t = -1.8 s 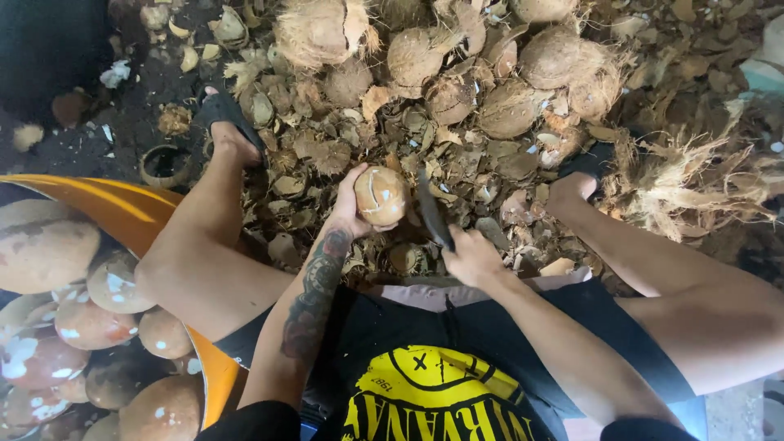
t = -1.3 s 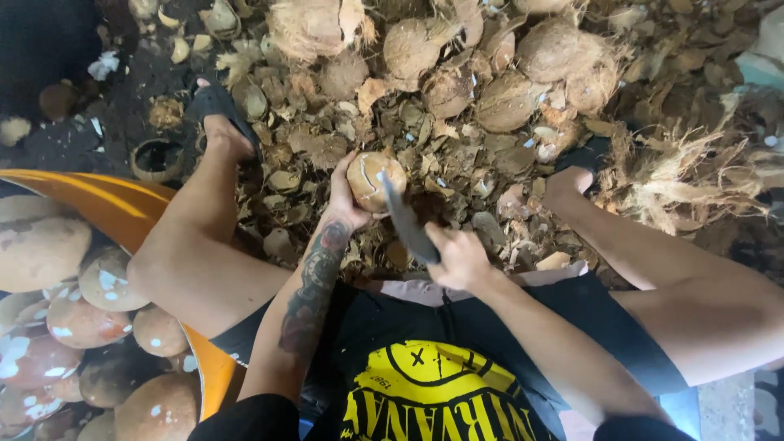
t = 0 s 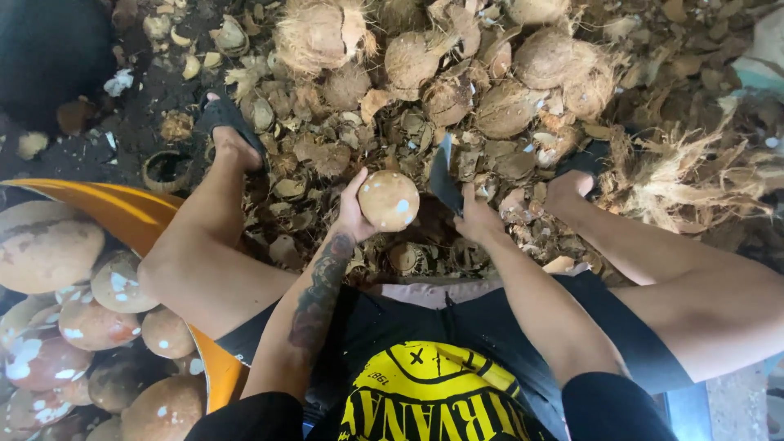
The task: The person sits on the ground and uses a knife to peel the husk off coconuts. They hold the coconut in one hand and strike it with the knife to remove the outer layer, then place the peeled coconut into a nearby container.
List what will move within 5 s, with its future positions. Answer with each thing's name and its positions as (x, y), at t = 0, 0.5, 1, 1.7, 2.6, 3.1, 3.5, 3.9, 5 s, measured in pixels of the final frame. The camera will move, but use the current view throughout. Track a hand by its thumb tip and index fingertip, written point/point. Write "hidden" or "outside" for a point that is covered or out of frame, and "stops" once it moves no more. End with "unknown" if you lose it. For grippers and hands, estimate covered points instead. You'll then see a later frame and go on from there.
pale peeled coconut with a crack: (388, 201) (371, 188) (117, 285) (87, 389) hidden hidden hidden hidden hidden
curved knife with pink and black handle: (446, 181) (452, 178) hidden hidden (450, 208) (452, 194) (667, 82) outside outside
left hand: (369, 166)/(391, 176) (350, 162)/(365, 163) (40, 316)/(59, 257) outside/(47, 391) (346, 166)/(350, 176) (374, 176)/(364, 173) (453, 171)/(469, 159) (519, 180)/(533, 155) (461, 176)/(475, 168)
right hand: (456, 217)/(464, 198) (444, 213)/(456, 207) (154, 309)/(98, 235) (127, 390)/(62, 348) (477, 219)/(480, 213) (474, 237)/(478, 230) (688, 147)/(681, 144) outside outside

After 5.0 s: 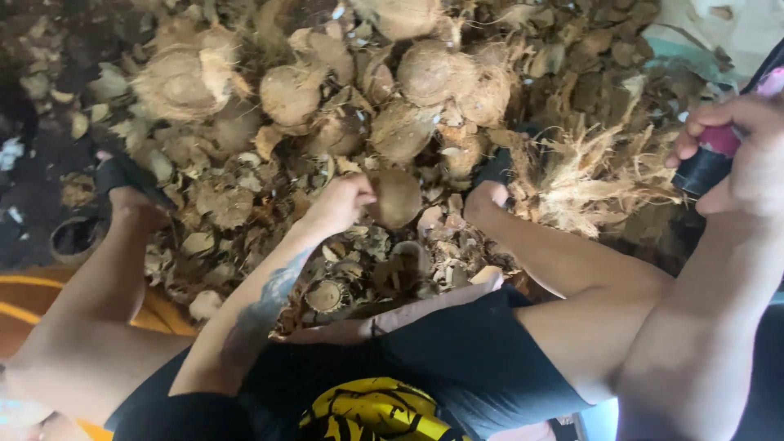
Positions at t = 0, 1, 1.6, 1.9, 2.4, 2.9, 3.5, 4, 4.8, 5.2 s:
curved knife with pink and black handle: (735, 129) (484, 240) (319, 243) (331, 244) (352, 200) (475, 149) (577, 151) (563, 108) (354, 306) (306, 287)
brown fibrous coconut: (394, 197) (283, 254) (272, 238) (256, 242) (299, 280) (310, 250) (244, 251) (252, 258) (265, 240) (262, 242)
left hand: (366, 206)/(380, 195) (258, 233)/(276, 219) (248, 228)/(257, 213) (214, 237)/(242, 216) (303, 284)/(299, 235) (294, 264)/(301, 214) (251, 272)/(202, 239) (214, 240)/(259, 228) (231, 224)/(262, 217) (221, 226)/(256, 217)
right hand: (708, 110)/(703, 128) (402, 270)/(394, 273) (309, 311)/(305, 320) (339, 282)/(344, 288) (320, 261)/(334, 251) (419, 181)/(442, 170) (558, 160)/(596, 158) (515, 145)/(524, 151) (294, 363)/(300, 369) (320, 344)/(318, 349)

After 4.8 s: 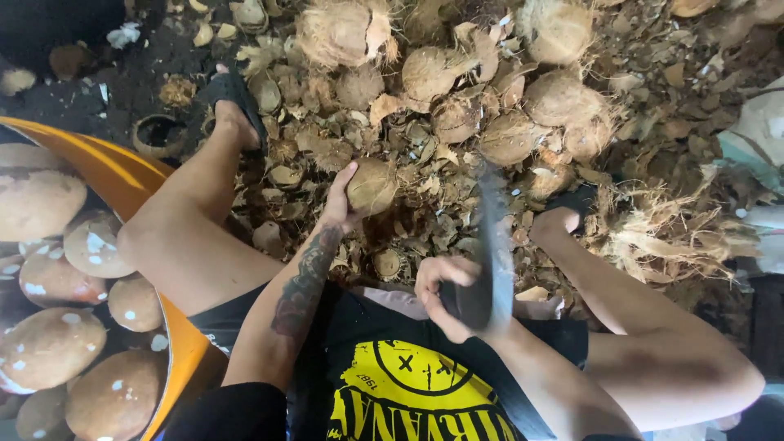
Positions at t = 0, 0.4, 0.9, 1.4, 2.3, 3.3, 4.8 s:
curved knife with pink and black handle: (492, 251) (426, 231) (452, 227) (433, 240) (529, 292) (478, 218) (428, 227)
left hand: (357, 159)/(369, 168) (355, 156)/(371, 164) (351, 166)/(371, 162) (348, 166)/(365, 158) (347, 164)/(369, 169) (357, 173)/(371, 174) (331, 163)/(358, 154)
right hand: (417, 288)/(424, 293) (423, 286)/(424, 289) (444, 270)/(443, 276) (426, 280)/(426, 286) (423, 268)/(429, 270) (434, 267)/(439, 272) (431, 280)/(435, 289)

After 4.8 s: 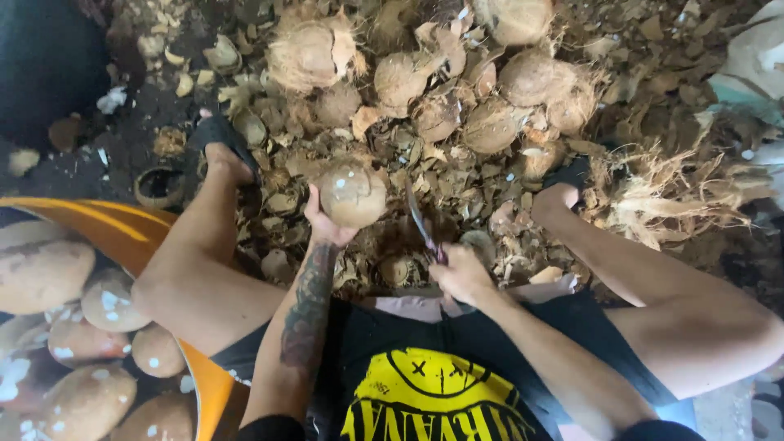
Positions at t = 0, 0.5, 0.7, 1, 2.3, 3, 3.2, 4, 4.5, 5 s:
curved knife with pink and black handle: (423, 227) (434, 247) (440, 219) (426, 263) (448, 212) (526, 249) (400, 239) (436, 221) (432, 210) (403, 221)
brown fibrous coconut: (353, 195) (358, 195) (350, 198) (353, 204) (365, 206) (365, 207) (355, 199) (365, 208) (362, 193) (350, 191)
left hand: (318, 178)/(344, 165) (329, 176)/(351, 170) (320, 176)/(349, 175) (324, 173)/(355, 172) (348, 184)/(364, 184) (347, 182)/(359, 185) (339, 181)/(350, 178) (349, 181)/(363, 186) (342, 176)/(355, 178) (325, 170)/(349, 171)
right hand: (433, 279)/(438, 287) (428, 279)/(431, 285) (434, 264)/(437, 275) (424, 285)/(428, 294) (441, 261)/(446, 273) (430, 272)/(425, 282) (409, 283)/(422, 293) (433, 280)/(436, 286) (426, 278)/(432, 292) (422, 285)/(425, 289)

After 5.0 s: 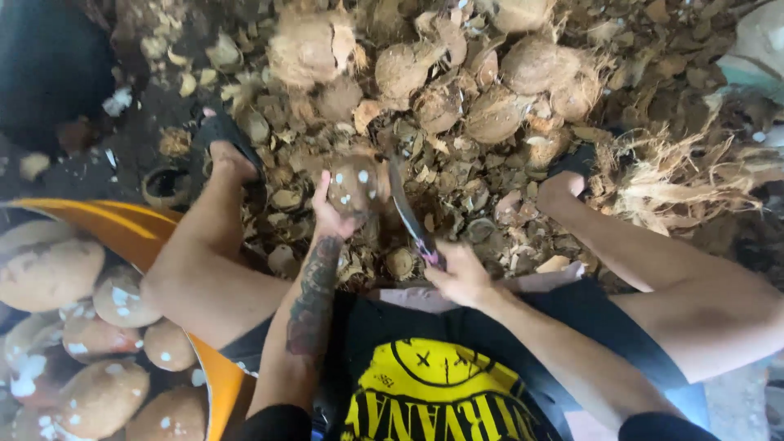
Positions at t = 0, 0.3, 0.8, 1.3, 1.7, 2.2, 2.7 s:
curved knife with pink and black handle: (408, 214) (404, 218) (487, 246) (520, 224) (446, 198) (460, 221) (421, 230)
brown fibrous coconut: (354, 186) (366, 189) (368, 198) (374, 193) (363, 189) (368, 198) (382, 205)
left hand: (328, 166)/(352, 167) (346, 169)/(360, 176) (348, 175)/(361, 180) (352, 167)/(368, 175) (324, 163)/(359, 164) (337, 171)/(365, 163) (378, 181)/(376, 175)
right hand: (429, 277)/(432, 281) (422, 274)/(429, 282) (431, 272)/(434, 275) (440, 262)/(460, 222) (446, 256)/(449, 269) (464, 263)/(470, 275) (444, 281)/(451, 286)

